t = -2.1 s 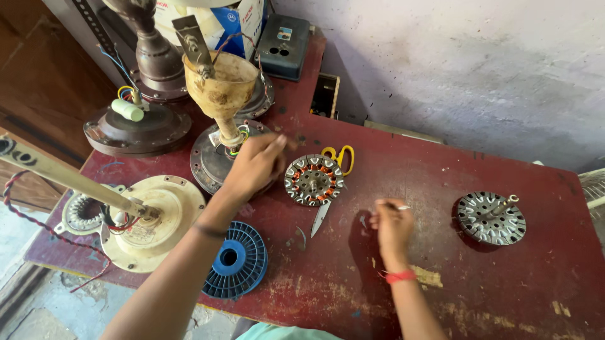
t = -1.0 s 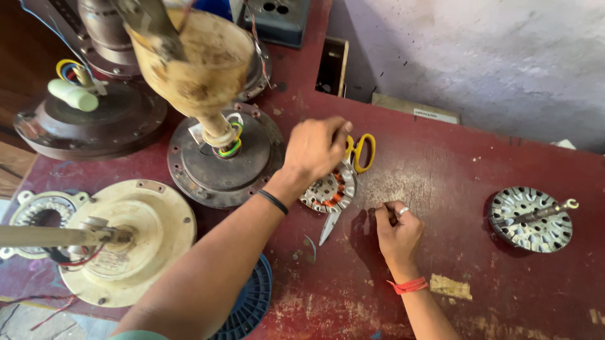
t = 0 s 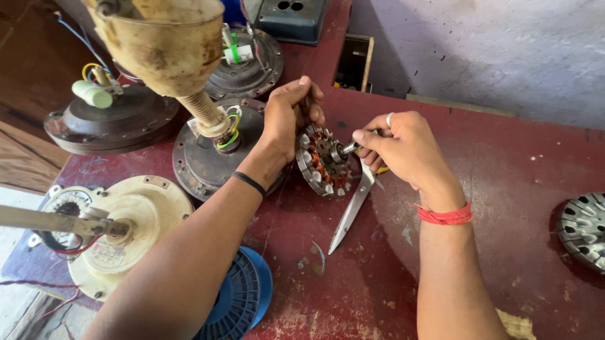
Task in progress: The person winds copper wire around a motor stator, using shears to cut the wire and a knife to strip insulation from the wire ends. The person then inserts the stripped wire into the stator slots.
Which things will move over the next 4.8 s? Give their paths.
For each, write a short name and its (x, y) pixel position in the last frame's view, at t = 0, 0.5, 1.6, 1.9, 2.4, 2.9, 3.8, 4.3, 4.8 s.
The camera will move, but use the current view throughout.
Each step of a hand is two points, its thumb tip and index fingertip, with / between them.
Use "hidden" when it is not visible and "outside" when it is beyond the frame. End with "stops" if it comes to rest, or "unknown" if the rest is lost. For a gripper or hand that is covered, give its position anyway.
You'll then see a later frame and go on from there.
copper-wound motor stator: (327, 161) (328, 167) (331, 174) (332, 159) (333, 152) (346, 148) (344, 162) (341, 170) (339, 171)
thin copper wire: (280, 194) (277, 207) (277, 223) (277, 224) (282, 217) (291, 206) (296, 212) (302, 195) (284, 219)
left hand: (303, 78)/(315, 98) (329, 101)/(336, 118) (343, 100)/(341, 115) (316, 81)/(322, 99) (316, 88)/(326, 113) (328, 92)/(342, 113) (331, 117)/(330, 135) (335, 124)/(330, 139) (339, 120)/(337, 132)
right hand: (358, 134)/(358, 142) (373, 111)/(368, 128) (360, 164)/(360, 177) (359, 190)/(361, 175) (366, 158)/(356, 151) (393, 126)/(382, 119) (362, 163)/(362, 150) (373, 170)/(369, 154) (384, 155)/(374, 148)

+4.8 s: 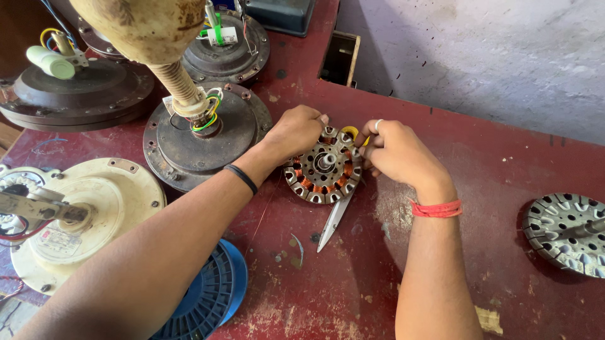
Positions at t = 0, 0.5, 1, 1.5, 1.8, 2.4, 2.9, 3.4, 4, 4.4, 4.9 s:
copper-wound motor stator: (323, 166) (318, 165) (321, 161) (313, 158) stops
thin copper wire: (264, 212) (260, 212) (272, 207) (264, 218) (255, 200) (265, 188) (266, 185) (264, 189) (261, 189) (261, 192) (261, 195)
left hand: (327, 115)/(323, 127) (333, 101)/(332, 111) (338, 90)/(339, 118) (339, 82)/(344, 108) (308, 115)/(301, 122) (309, 145)/(301, 142) (309, 145)/(304, 152) (309, 141)/(306, 150) (302, 148)/(304, 153) (303, 143)/(296, 150) (306, 155)/(302, 157)
right hand: (369, 152)/(359, 145) (351, 146)/(350, 146) (356, 137)/(361, 138) (325, 177)/(327, 159) (329, 177)/(330, 154) (328, 179)/(321, 158) (328, 183)/(314, 153) (317, 179)/(312, 155) (316, 175)/(322, 156) (307, 172)/(319, 163) (328, 161)/(330, 153)

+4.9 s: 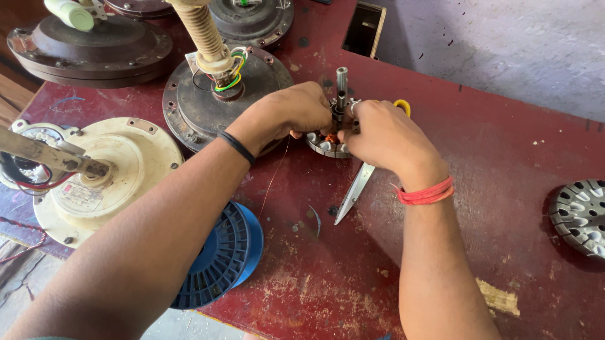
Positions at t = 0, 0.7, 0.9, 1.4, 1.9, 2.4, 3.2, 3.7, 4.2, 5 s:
copper-wound motor stator: (335, 132) (346, 127) (349, 126) (352, 124) (360, 122) (366, 114) hidden hidden hidden hidden
thin copper wire: (278, 168) (273, 165) (277, 165) (274, 163) (272, 164) (264, 172) (394, 136) (418, 138) (463, 122) (449, 80)
left hand: (325, 130)/(321, 132) (326, 125)/(324, 128) (324, 123)/(319, 120) (338, 88)/(337, 93) (332, 84)/(337, 93) (342, 85)/(338, 88) (386, 97)/(383, 90) (392, 139)/(390, 133) (398, 116)/(390, 107) (412, 83)/(404, 72)
right hand: (349, 136)/(350, 129) (403, 94)/(403, 105) (405, 84)/(400, 94) (390, 127)/(391, 123) (414, 122)/(411, 132) (495, 49)/(484, 57) (429, 123)/(424, 122) outside (415, 152)/(409, 148) (439, 92)/(418, 99)

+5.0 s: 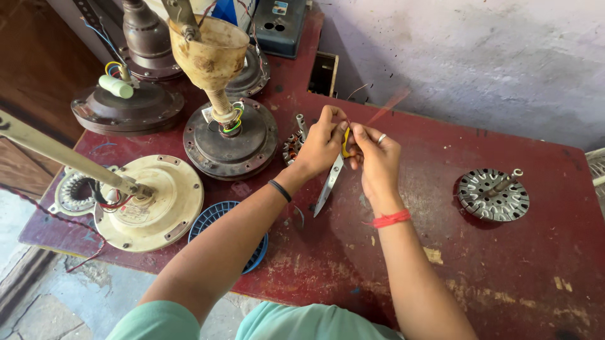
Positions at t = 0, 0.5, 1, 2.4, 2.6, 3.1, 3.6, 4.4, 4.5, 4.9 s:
thin copper wire: (364, 121) (350, 129) (363, 135) (349, 125) (347, 126) (356, 129) (351, 133) (351, 131) (358, 131) (350, 136)
left hand: (346, 123)/(342, 117) (347, 126)/(346, 116) (355, 133)/(354, 136) (350, 129)/(352, 132) (348, 129)/(350, 131) (351, 147)/(352, 156) (349, 153)/(348, 163) (352, 136)/(353, 149) (353, 135)/(353, 149) (347, 139)/(344, 151)
right hand: (359, 128)/(351, 131) (353, 132)/(348, 133) (374, 125)/(373, 130) (336, 147)/(333, 149) (349, 139)/(348, 138) (359, 129)/(357, 126) (355, 129)/(354, 128) (357, 128)/(354, 132) (367, 125)/(365, 126) (358, 140)/(354, 126)

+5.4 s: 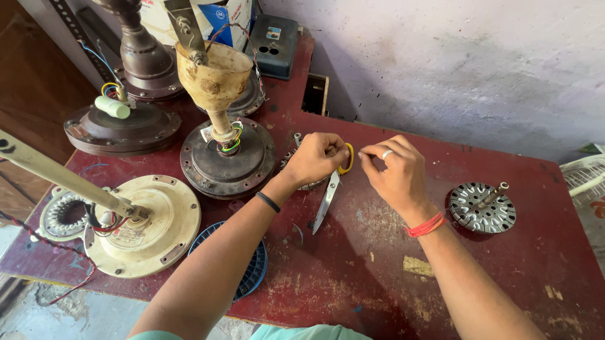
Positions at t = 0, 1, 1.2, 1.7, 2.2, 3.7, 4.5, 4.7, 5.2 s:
yellow-handled shears: (334, 181) (334, 181) (334, 181) (334, 181) (334, 181) (362, 220) stops
thin copper wire: (354, 154) (353, 159) (352, 162) (360, 151) (350, 155) (334, 129) (351, 168) (354, 165) (352, 151)
left hand: (346, 152)/(342, 156) (345, 159)/(346, 161) (345, 159)/(347, 161) (350, 151)/(349, 155) (347, 154)/(345, 156) (327, 136)/(328, 139) (345, 167)/(343, 169) (344, 168)/(343, 169) (342, 151)/(341, 155)
right hand: (363, 154)/(366, 152) (355, 164)/(356, 164) (355, 170)/(359, 167) (372, 149)/(371, 147) (354, 155)/(352, 153) (381, 229)/(378, 217) (355, 174)/(357, 171) (358, 170)/(361, 167) (389, 171)/(387, 168)

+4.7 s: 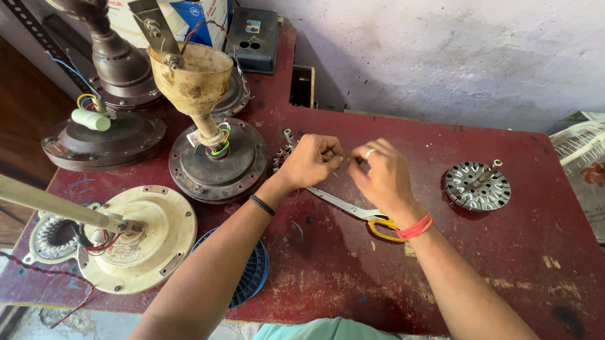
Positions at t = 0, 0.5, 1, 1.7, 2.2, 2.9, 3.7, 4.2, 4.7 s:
yellow-handled shears: (359, 212) (359, 212) (361, 212) (365, 227) (369, 200) (377, 181) (414, 170) (383, 157) (381, 171)
thin copper wire: (345, 158) (342, 143) (336, 133) (332, 132) (342, 139) (336, 150) (336, 171) (326, 173) (331, 132)
left hand: (336, 161)/(335, 163) (332, 144)/(331, 149) (321, 136)/(327, 142) (318, 137)/(322, 141) (332, 144)/(332, 148) (335, 153)/(339, 156) (328, 165)/(325, 174) (330, 166)/(316, 178) (321, 122)/(322, 137)
right hand: (350, 162)/(352, 159) (381, 160)/(379, 158) (342, 208)/(344, 194) (355, 202)/(351, 206) (369, 174)/(367, 172) (335, 153)/(347, 162) (345, 175)/(376, 172) (322, 187)/(345, 168) (346, 146)/(365, 170)

